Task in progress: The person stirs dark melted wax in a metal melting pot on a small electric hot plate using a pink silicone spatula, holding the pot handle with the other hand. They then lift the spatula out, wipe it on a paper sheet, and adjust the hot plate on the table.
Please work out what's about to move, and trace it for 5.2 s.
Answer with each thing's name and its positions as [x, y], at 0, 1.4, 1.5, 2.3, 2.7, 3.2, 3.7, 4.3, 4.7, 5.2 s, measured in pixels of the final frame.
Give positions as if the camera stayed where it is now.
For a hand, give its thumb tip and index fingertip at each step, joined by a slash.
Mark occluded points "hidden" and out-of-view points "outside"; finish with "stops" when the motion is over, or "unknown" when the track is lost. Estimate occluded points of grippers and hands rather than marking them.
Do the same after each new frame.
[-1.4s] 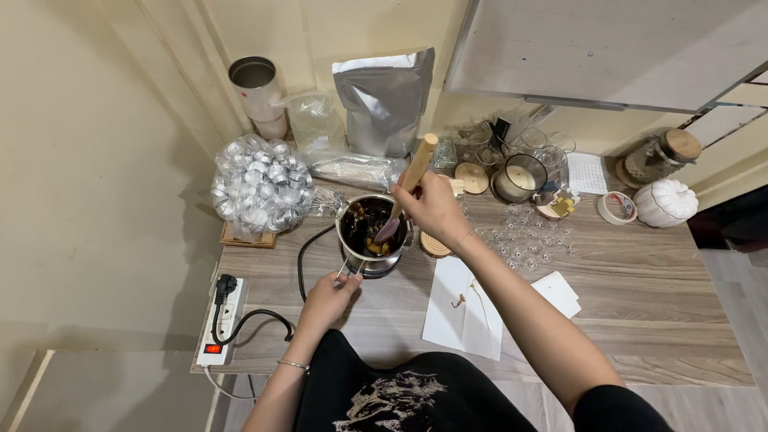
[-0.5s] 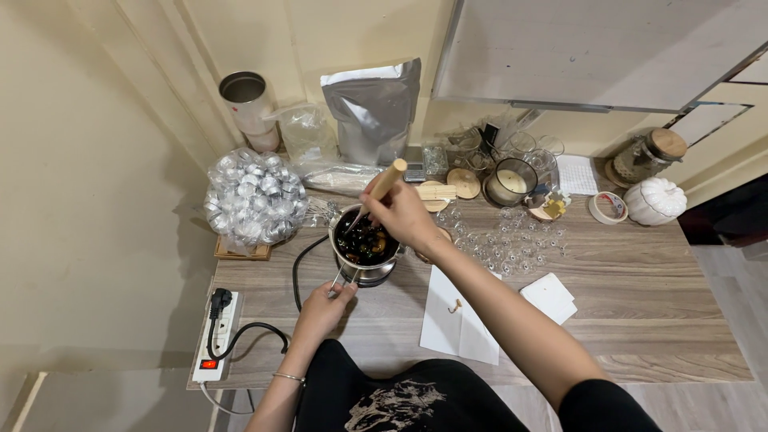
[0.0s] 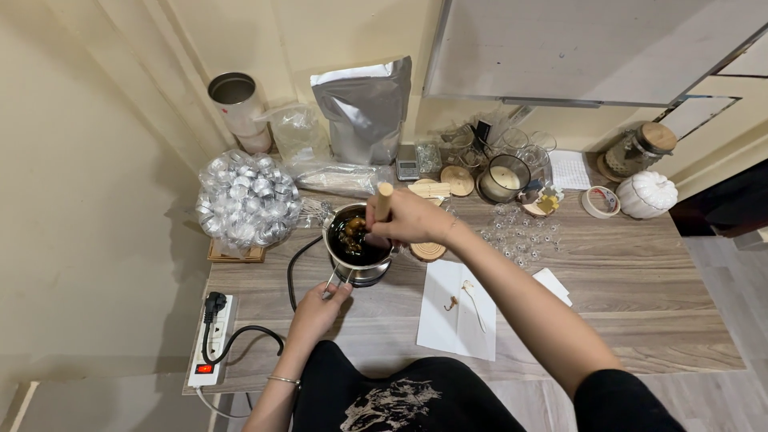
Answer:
pink silicone spatula with wooden handle: [380, 216] [387, 191] [385, 190] [385, 189] [383, 184] [355, 210] [389, 214] [371, 209] [399, 211] [399, 195]
right hand: [372, 232]/[376, 230] [373, 191]/[381, 195] [372, 190]/[378, 196] [372, 186]/[380, 190] [369, 180]/[378, 185] [347, 214]/[345, 208] [382, 224]/[381, 224] [365, 218]/[355, 207] [384, 216]/[378, 208] [384, 199]/[385, 200]

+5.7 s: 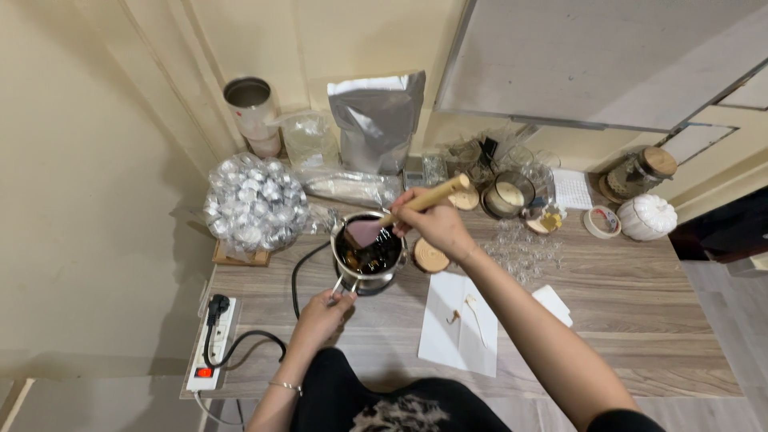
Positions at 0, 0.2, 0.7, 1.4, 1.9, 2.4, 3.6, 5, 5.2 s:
right hand: [398, 211]/[395, 211] [398, 209]/[396, 209] [407, 201]/[406, 204] [388, 201]/[395, 196] [400, 212]/[403, 209] [413, 214]/[412, 214] [394, 219]/[401, 222] [386, 225]/[394, 228] [391, 217]/[398, 222]

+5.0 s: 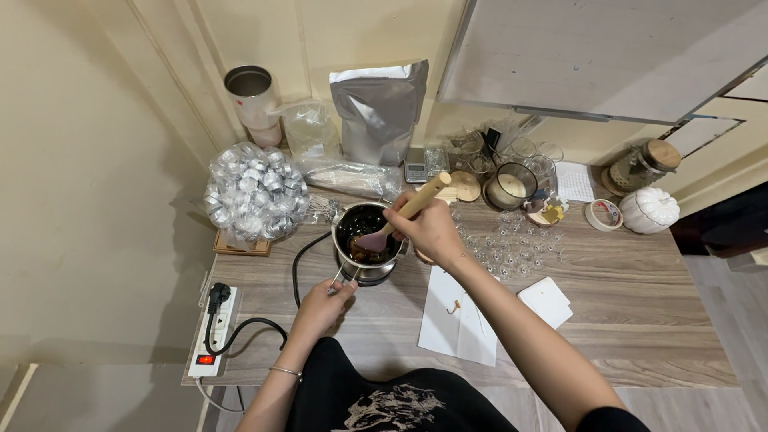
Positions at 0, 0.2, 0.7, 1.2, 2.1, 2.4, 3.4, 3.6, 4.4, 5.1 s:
pink silicone spatula with wooden handle: [404, 212] [408, 206] [414, 209] [407, 213] [405, 197] [414, 200] [400, 210] [405, 204] [402, 187] [406, 201]
right hand: [387, 214]/[394, 217] [392, 206]/[399, 211] [397, 209]/[406, 216] [393, 218]/[398, 217] [393, 205]/[397, 202] [402, 206]/[404, 201] [391, 222]/[391, 214] [396, 218]/[392, 210] [388, 195]/[398, 192] [393, 208]/[403, 204]

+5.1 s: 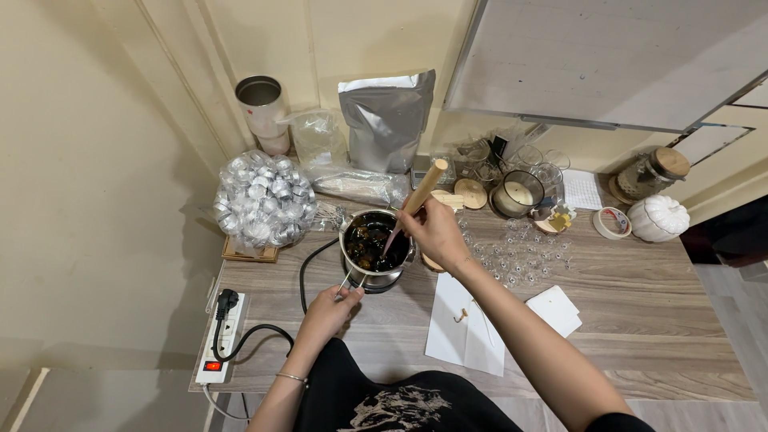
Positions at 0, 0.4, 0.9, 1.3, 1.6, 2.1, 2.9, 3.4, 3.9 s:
pink silicone spatula with wooden handle: [412, 208] [393, 213] [413, 197] [416, 210] [416, 215] [408, 213] [433, 217] [426, 209] [404, 219]
right hand: [400, 214]/[409, 211] [382, 223]/[381, 216] [403, 208]/[404, 201] [406, 216]/[404, 214] [408, 221]/[405, 217] [398, 219]/[396, 214] [426, 216]/[424, 213] [413, 210]/[414, 205] [396, 231]/[393, 228]

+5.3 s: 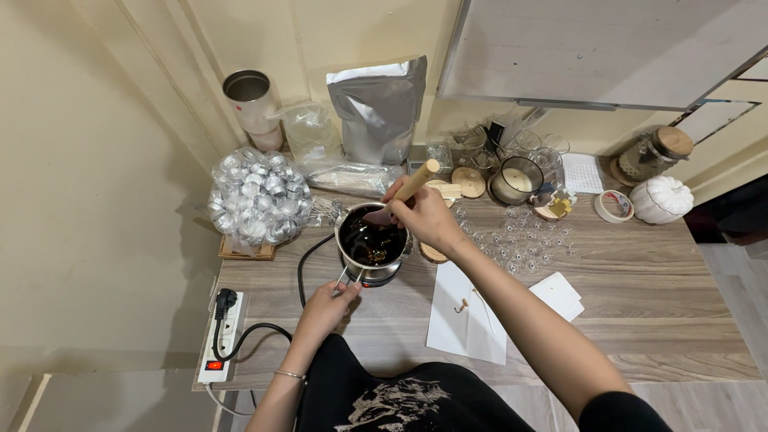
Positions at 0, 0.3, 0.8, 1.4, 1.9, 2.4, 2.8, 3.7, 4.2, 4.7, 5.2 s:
pink silicone spatula with wooden handle: [402, 196] [408, 202] [397, 214] [413, 195] [395, 209] [403, 197] [383, 204] [401, 200] [396, 206] [400, 191] [382, 201]
right hand: [392, 203]/[389, 203] [398, 210]/[395, 211] [389, 224]/[384, 225] [402, 202]/[399, 200] [384, 215]/[380, 217] [391, 203]/[390, 207] [377, 211]/[374, 212] [388, 206]/[387, 211] [387, 212]/[384, 216] [389, 196]/[392, 200] [374, 206]/[371, 210]

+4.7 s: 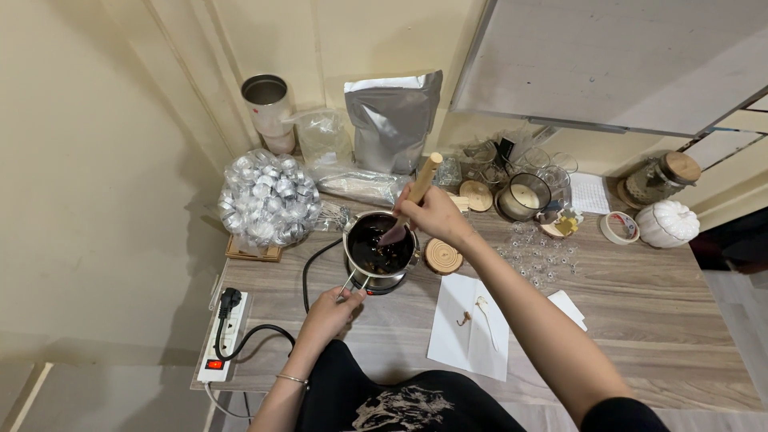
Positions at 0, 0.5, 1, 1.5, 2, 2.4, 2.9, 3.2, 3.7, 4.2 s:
pink silicone spatula with wooden handle: [412, 200] [393, 209] [411, 211] [396, 209] [392, 218] [406, 204] [387, 215] [402, 209] [388, 206] [409, 208]
right hand: [400, 204]/[403, 209] [385, 214]/[382, 218] [400, 214]/[399, 221] [389, 213]/[390, 216] [380, 225]/[381, 230] [395, 210]/[397, 216] [377, 221]/[378, 225] [392, 213]/[396, 217] [377, 212]/[376, 217] [399, 212]/[400, 220]

